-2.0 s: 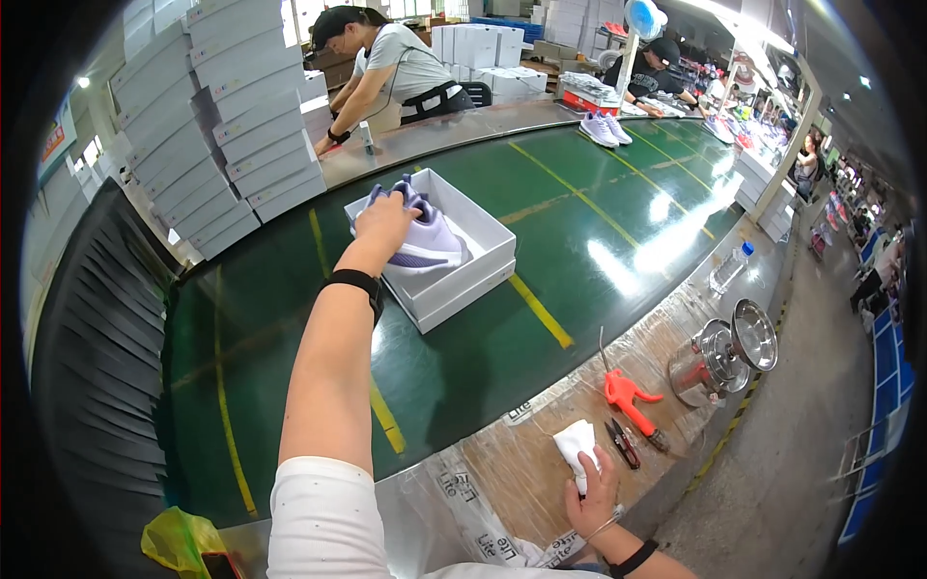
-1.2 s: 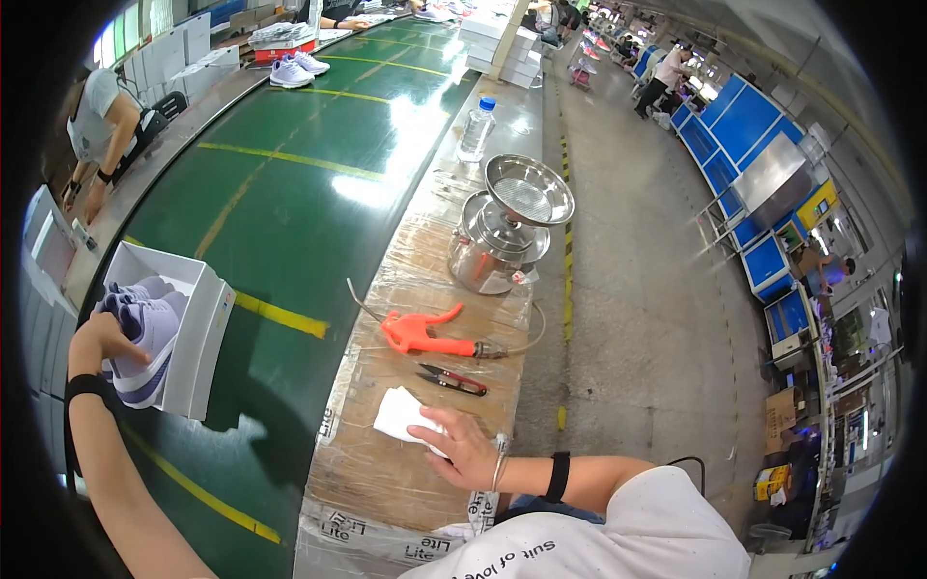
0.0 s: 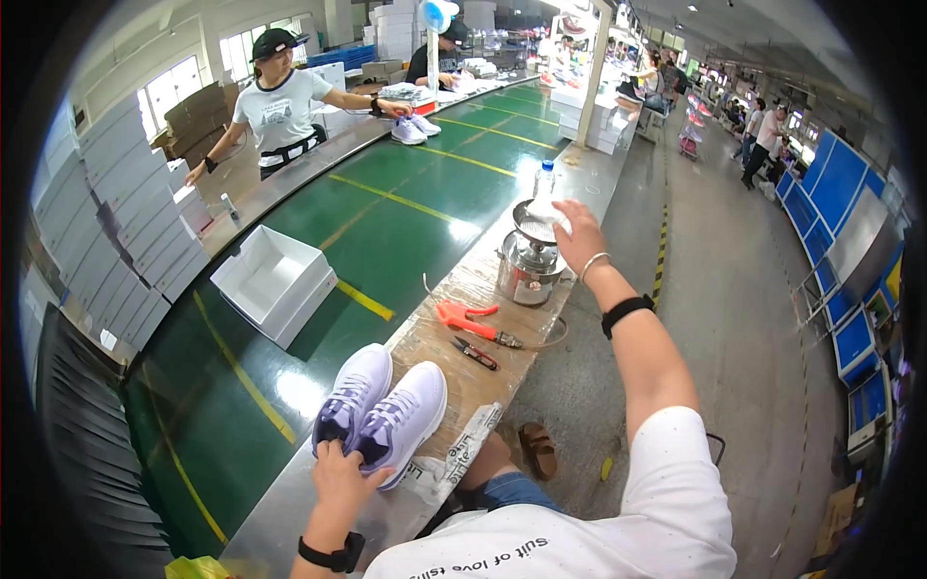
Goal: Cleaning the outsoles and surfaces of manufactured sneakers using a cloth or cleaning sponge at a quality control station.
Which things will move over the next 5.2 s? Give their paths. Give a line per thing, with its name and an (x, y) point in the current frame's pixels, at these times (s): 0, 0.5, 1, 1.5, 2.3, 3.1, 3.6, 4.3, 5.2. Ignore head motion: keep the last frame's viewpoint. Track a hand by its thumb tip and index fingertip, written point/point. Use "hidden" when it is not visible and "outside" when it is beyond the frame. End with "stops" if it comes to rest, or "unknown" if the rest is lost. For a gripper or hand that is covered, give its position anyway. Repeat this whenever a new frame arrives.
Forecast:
pair of lavender sneakers: (381, 410) (385, 408) (384, 426) (389, 433) (381, 428) (381, 421) (381, 417) (395, 451) (409, 435)
white cleaning cloth: (547, 216) (531, 221) (515, 265) (424, 367) (445, 385) (401, 503) (349, 465) (336, 388) (361, 354)
left hand: (386, 476)/(359, 463) (381, 485)/(358, 461) (316, 435)/(348, 424) (336, 453)/(366, 441) (335, 446)/(366, 434) unknown
right hand: (558, 226)/(557, 204) (540, 228)/(529, 218) (528, 265)/(524, 251) (441, 385)/(422, 369) (463, 403)/(441, 390) (441, 489)/(412, 488) (391, 462)/(354, 460) (369, 394)/(342, 394) (385, 368)/(357, 367)

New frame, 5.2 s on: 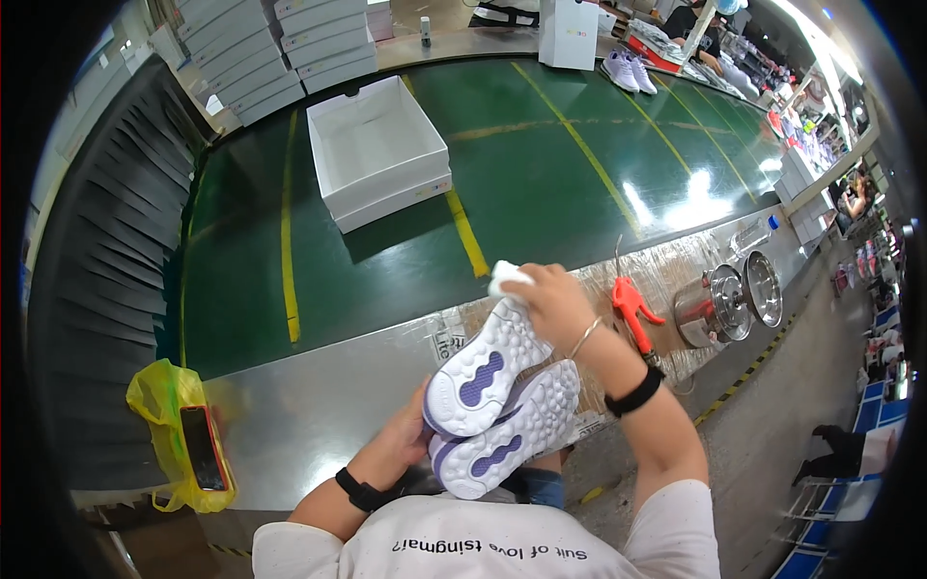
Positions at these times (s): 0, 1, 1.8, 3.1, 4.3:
pair of lavender sneakers: (501, 398) (505, 386) (352, 282) (256, 196) (256, 196)
white cleaning cloth: (508, 279) (546, 294) (584, 369) (565, 364) (570, 339)
left hand: (431, 370)/(469, 377) (426, 369)/(456, 369) (282, 288)/(304, 284) (440, 332)/(438, 315) (508, 456)/(530, 431)
right hand: (523, 310)/(495, 291) (561, 316)/(546, 297) (592, 379)/(598, 349) (577, 370)/(580, 352) (568, 353)/(581, 334)

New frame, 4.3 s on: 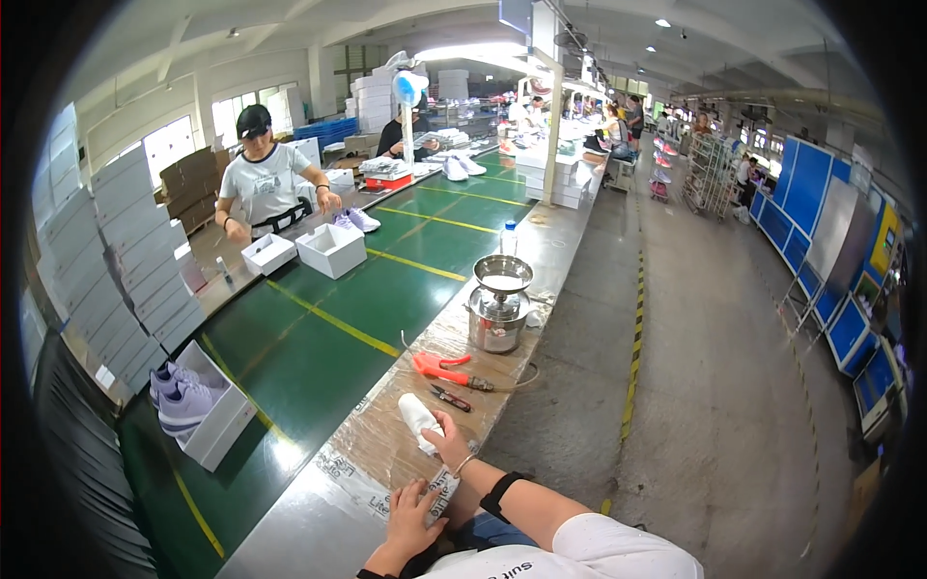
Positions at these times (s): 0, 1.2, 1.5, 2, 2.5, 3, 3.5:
white cleaning cloth: (419, 420) (411, 425) (404, 430) stops
right hand: (421, 428)/(426, 412) (415, 436)/(418, 418) (411, 441)/(412, 422) stops

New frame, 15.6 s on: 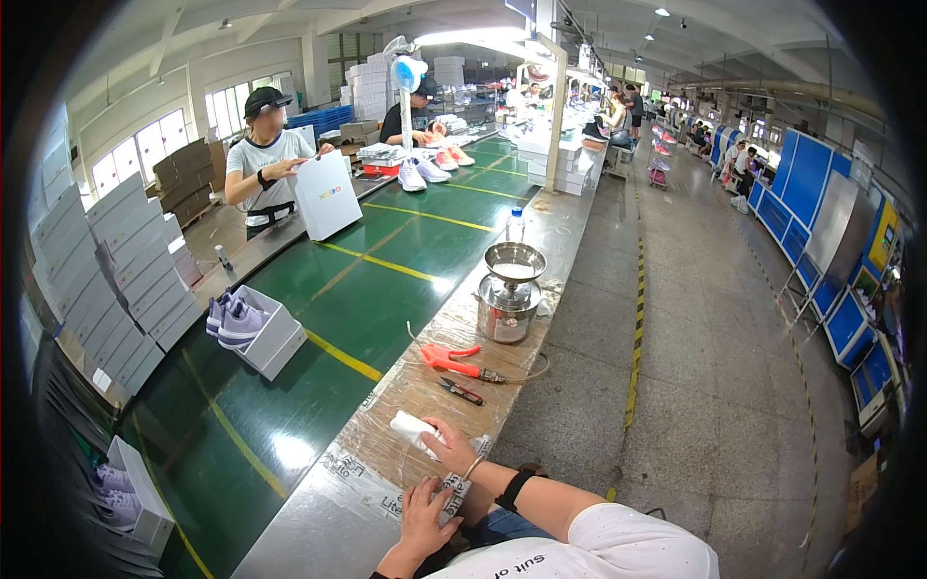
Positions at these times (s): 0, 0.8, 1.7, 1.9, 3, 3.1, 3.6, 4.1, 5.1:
white cleaning cloth: (414, 431) (413, 434) (412, 437) (412, 437) (426, 437) (425, 437) (430, 442) (431, 442) (415, 441)
pair of lavender sneakers: (236, 320) (236, 320) (236, 320) (236, 320) (236, 320) (236, 320) (236, 320) (169, 343) (229, 345)
white shoebox: (264, 336) (264, 336) (264, 336) (264, 336) (264, 336) (264, 336) (230, 353) (240, 365) (264, 402)

